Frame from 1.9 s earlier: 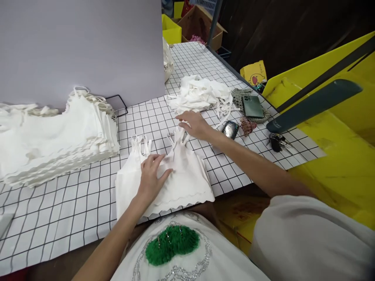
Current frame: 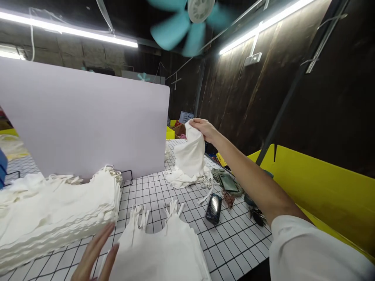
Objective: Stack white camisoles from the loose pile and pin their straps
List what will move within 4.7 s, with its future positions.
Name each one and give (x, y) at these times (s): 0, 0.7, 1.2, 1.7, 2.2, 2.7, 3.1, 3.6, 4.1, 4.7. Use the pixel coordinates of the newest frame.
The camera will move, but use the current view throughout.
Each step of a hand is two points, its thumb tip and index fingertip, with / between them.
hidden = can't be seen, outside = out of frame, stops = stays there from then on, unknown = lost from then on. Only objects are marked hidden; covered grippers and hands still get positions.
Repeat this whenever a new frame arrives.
white scalloped camisole: (190, 155) (159, 196) (166, 189) (156, 188) (171, 191) (164, 184) (160, 171) (163, 183) (158, 148) (155, 238)
left hand: (120, 234)/(119, 213) (144, 168)/(147, 173) (160, 172)/(161, 167) (156, 172)/(156, 169) (147, 166)/(152, 171) (159, 169)/(157, 168) (128, 156)/(125, 163) (121, 167)/(115, 173) (123, 150)/(115, 144) (110, 254)/(109, 259)
right hand: (186, 122)/(188, 125) (177, 160)/(177, 164) (178, 152)/(178, 161) (171, 166)/(167, 175) (156, 163)/(155, 161) (182, 148)/(183, 147) (192, 138)/(193, 142) (202, 156)/(200, 158) unknown

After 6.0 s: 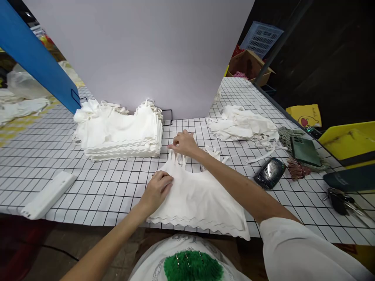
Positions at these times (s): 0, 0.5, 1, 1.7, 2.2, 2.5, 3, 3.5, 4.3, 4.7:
white scalloped camisole: (196, 199) (194, 197) (192, 199) (190, 205) (194, 208) (194, 197) (194, 209) (193, 208) (194, 201) (196, 201)
left hand: (169, 182)/(174, 181) (169, 183)/(175, 181) (169, 180)/(174, 178) (168, 165)/(175, 169) (171, 167)/(180, 167) (169, 165)/(176, 166) (170, 164)/(176, 164) (166, 159)/(173, 162) (180, 172)/(177, 172) (178, 171)/(176, 172)
right hand: (172, 146)/(176, 149) (178, 143)/(177, 140) (170, 145)/(167, 149) (173, 167)/(160, 173) (165, 184)/(170, 184) (168, 229)/(179, 223) (160, 193)/(173, 193) (174, 185)/(179, 186) (180, 166)/(181, 158) (176, 170)/(177, 172)

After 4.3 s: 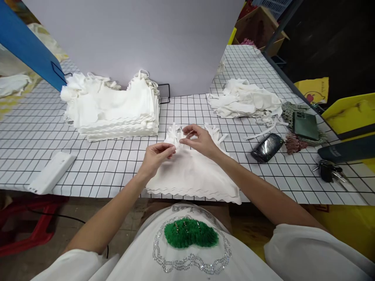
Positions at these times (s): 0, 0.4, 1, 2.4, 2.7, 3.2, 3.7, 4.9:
white scalloped camisole: (192, 173) (193, 173) (194, 175) (194, 170) (194, 171) (193, 169) (193, 173) (211, 178)
left hand: (178, 148)/(175, 148) (176, 147)/(174, 148) (175, 158)/(174, 158) (175, 159)/(171, 161) (175, 159)/(171, 160) (181, 145)/(180, 140) (206, 127)/(204, 125) (241, 105)/(231, 111)
right hand: (178, 142)/(179, 135) (174, 146)/(175, 148) (176, 152)/(179, 156) (168, 127)/(176, 133) (162, 115)/(169, 124) (204, 109)/(201, 110) (204, 126)/(209, 127) (227, 131)/(217, 132)

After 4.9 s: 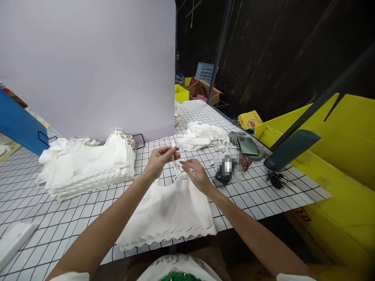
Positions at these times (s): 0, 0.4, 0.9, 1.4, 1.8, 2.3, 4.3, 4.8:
left hand: (178, 147)/(178, 151) (183, 162)/(183, 164) (179, 166)/(179, 169) (179, 196)/(175, 192) (178, 194)/(178, 196) (178, 195)/(179, 197) (181, 213)/(181, 193) (180, 212)/(181, 192)
right hand: (182, 164)/(178, 166) (179, 158)/(176, 159) (179, 165)/(171, 163) (182, 176)/(183, 178) (179, 185)/(180, 188) (177, 189)/(179, 192) unknown

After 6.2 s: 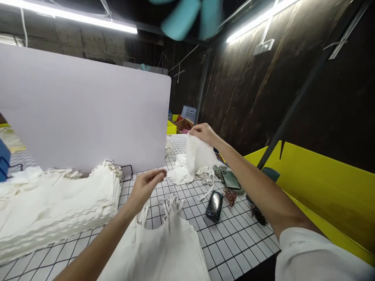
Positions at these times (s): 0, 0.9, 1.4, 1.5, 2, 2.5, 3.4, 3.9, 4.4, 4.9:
white scalloped camisole: (199, 154) (151, 217) (153, 217) (153, 219) (152, 197) (153, 205) (162, 194) (175, 194) (149, 211) (174, 203)
left hand: (166, 174)/(167, 170) (136, 183)/(144, 185) (127, 198)/(126, 210) (126, 199)/(125, 211) (123, 195)/(126, 191) (147, 182)/(150, 176) (140, 159)/(138, 165) (167, 188)/(164, 176) (162, 166)/(153, 176) (146, 174)/(147, 183)
right hand: (189, 132)/(190, 136) (183, 176)/(184, 177) unknown

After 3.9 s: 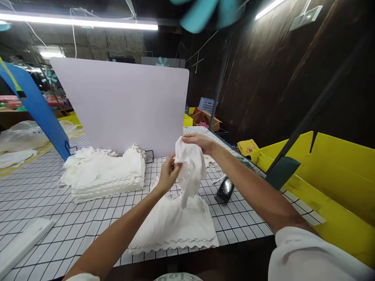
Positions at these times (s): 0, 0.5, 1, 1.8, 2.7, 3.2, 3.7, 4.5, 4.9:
white scalloped camisole: (190, 166) (170, 176) (190, 173) (166, 172) (185, 154) (175, 137) (172, 198) (171, 216) (172, 215)
left hand: (184, 162)/(181, 155) (180, 145)/(173, 153) (168, 150)/(168, 158) (187, 145)/(180, 149) (145, 145)/(144, 147) (148, 129)/(146, 127) (141, 194)/(142, 196) (144, 230)/(149, 225) (144, 231)/(150, 219)
right hand: (179, 139)/(181, 141) (180, 162)/(180, 164) (184, 145)/(183, 150) (179, 149)/(173, 148) (208, 129)/(208, 128) (200, 132)/(206, 131) (201, 192)/(202, 195) (203, 232)/(197, 224) (203, 227)/(195, 216)

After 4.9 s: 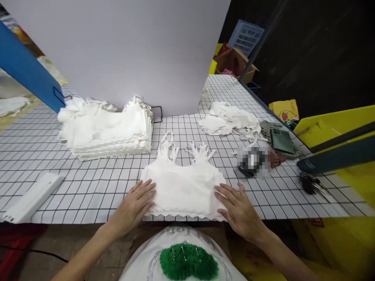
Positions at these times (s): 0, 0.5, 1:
white scalloped camisole: (183, 187) (187, 189) (175, 185)
left hand: (151, 200)/(158, 189) (160, 169)/(165, 168) (155, 160)/(162, 162)
right hand: (219, 206)/(211, 193) (170, 130)/(167, 131) (164, 134)/(151, 133)

